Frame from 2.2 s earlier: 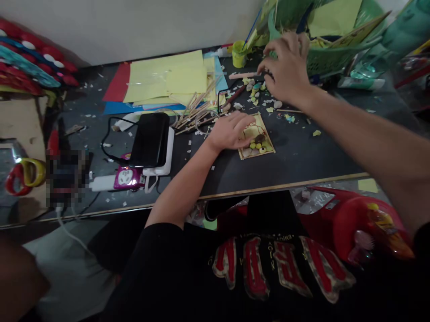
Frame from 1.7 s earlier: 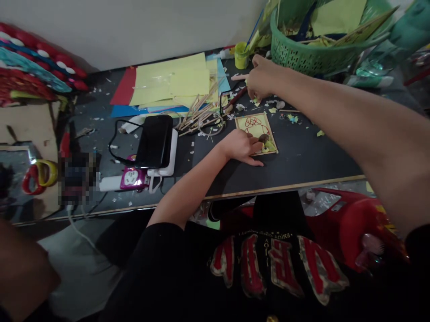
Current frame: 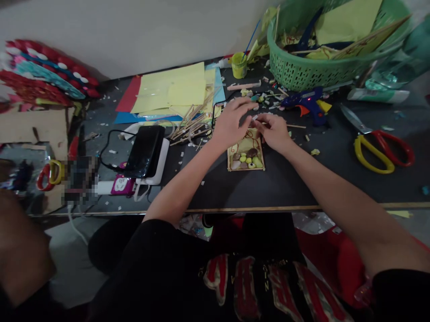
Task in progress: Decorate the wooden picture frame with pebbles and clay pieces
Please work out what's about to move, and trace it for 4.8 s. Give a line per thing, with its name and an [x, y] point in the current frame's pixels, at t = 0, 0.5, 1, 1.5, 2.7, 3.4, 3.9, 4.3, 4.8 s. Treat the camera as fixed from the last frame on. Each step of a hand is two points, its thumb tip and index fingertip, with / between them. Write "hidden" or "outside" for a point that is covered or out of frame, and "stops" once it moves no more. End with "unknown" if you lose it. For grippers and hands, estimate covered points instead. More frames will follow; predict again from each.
small white pebble: [254, 118] [250, 124] [241, 121] [242, 124] [240, 127] [240, 128] [244, 125] stops
left hand: [248, 115]/[255, 107] [234, 111]/[241, 105] [239, 124]/[239, 119] [239, 130]/[240, 127] [237, 130]/[236, 133] [236, 129]/[235, 131] [223, 119]/[225, 117] [230, 122]/[232, 119] [228, 122]/[232, 122]
right hand: [251, 121]/[252, 124] [248, 126]/[247, 126] [240, 120]/[241, 125] [242, 121]/[243, 131] [240, 128]/[237, 131] [242, 129]/[240, 133] [244, 127]/[242, 131] [243, 126]/[241, 128] [243, 123]/[242, 128]

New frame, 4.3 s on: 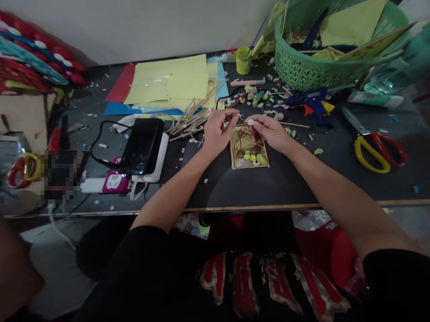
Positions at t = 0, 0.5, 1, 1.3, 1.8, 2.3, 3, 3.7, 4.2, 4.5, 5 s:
small white pebble: [250, 122] [250, 121] [250, 120] [249, 120] [247, 124] [247, 125] [247, 127] [246, 130] [249, 124] stops
left hand: [237, 118]/[238, 116] [234, 119]/[238, 119] [234, 119]/[235, 124] [228, 113]/[229, 114] [246, 129]/[246, 124] [245, 129]/[243, 129] [241, 125]/[240, 125] [227, 112]/[229, 117] [230, 113]/[228, 116] [227, 110]/[229, 114] [224, 110]/[228, 120]
right hand: [252, 122]/[247, 125] [251, 120]/[248, 126] [251, 119]/[250, 125] [250, 121]/[248, 125] [248, 125]/[245, 127] [247, 127]/[246, 130] [247, 129]/[245, 131] [247, 132]/[243, 133] [250, 127]/[244, 125] stops

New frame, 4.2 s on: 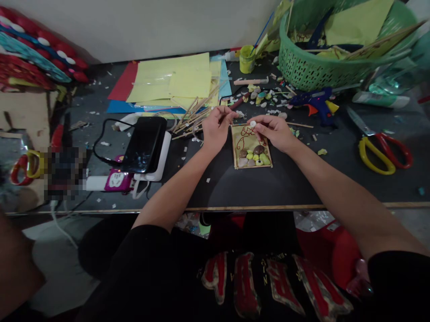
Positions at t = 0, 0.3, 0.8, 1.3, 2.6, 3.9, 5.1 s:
left hand: [234, 112]/[231, 115] [230, 109]/[232, 113] [228, 109]/[231, 119] [249, 129]/[255, 118] [247, 125]/[245, 127] [247, 126]/[243, 128] [250, 128]/[250, 124]
right hand: [254, 126]/[248, 124] [253, 126]/[248, 125] [255, 125]/[250, 127] [254, 125]/[249, 129] [250, 127]/[247, 123] [247, 128]/[244, 126] [254, 124]/[251, 134]

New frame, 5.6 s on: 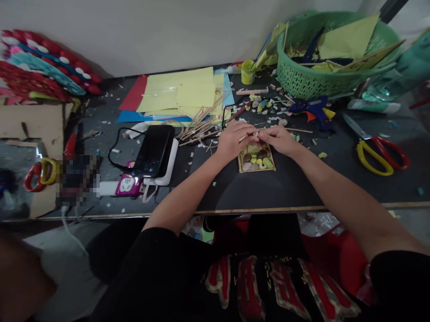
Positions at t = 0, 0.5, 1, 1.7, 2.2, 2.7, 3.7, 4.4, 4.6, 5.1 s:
left hand: [257, 139]/[258, 132] [253, 135]/[262, 127] [254, 133]/[256, 131] [254, 134]/[253, 130] [253, 135]/[252, 133] [258, 136]/[258, 128] [253, 133]/[250, 129] [251, 139]/[254, 133] stops
right hand: [257, 136]/[256, 146] [256, 134]/[253, 136] [256, 134]/[252, 137] [256, 130]/[252, 131] [255, 131]/[252, 133] [256, 134]/[254, 137] [254, 135]/[251, 134] [253, 140]/[251, 139] stops

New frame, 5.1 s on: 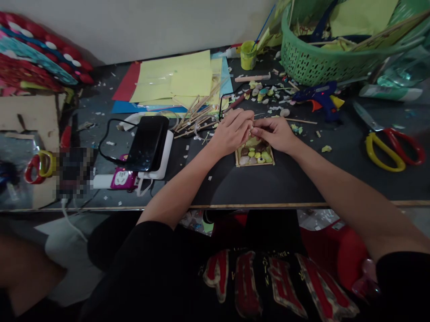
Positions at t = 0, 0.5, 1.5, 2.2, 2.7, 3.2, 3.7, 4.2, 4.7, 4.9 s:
left hand: [249, 130]/[251, 126] [251, 131]/[253, 121] [253, 133]/[252, 123] [254, 130]/[250, 125] [252, 130]/[248, 126] [248, 129]/[246, 125] [251, 129]/[244, 123] [238, 123]/[249, 120] [248, 129]/[252, 121] [251, 130]/[257, 119]
right hand: [250, 132]/[247, 131] [254, 129]/[250, 130] [252, 129]/[249, 131] [254, 123]/[250, 124] [255, 123]/[249, 124] [258, 118]/[251, 121] [256, 120]/[249, 125] [255, 121]/[252, 110] [261, 112]/[260, 117] [266, 108]/[261, 118]

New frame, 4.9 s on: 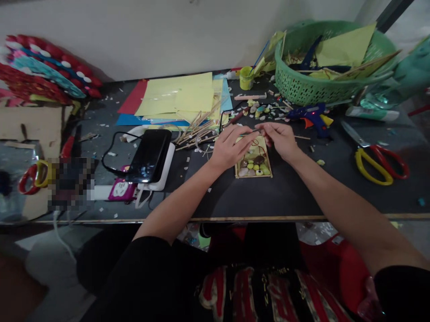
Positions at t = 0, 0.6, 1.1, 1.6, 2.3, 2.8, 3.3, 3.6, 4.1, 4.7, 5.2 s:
left hand: [251, 145]/[256, 135] [247, 144]/[248, 142] [231, 131]/[231, 134] [228, 125]/[226, 127] [238, 133]/[240, 132] [242, 135]/[244, 137] [240, 135]/[241, 136] [241, 135]/[239, 137] [240, 149]/[236, 147] [211, 116]/[217, 102] [245, 150]/[241, 149]
right hand: [264, 126]/[260, 134] [262, 126]/[259, 142] [260, 130]/[263, 141] [261, 131]/[262, 142] [256, 131]/[259, 142] [255, 133]/[256, 144] [252, 137]/[254, 146] stops

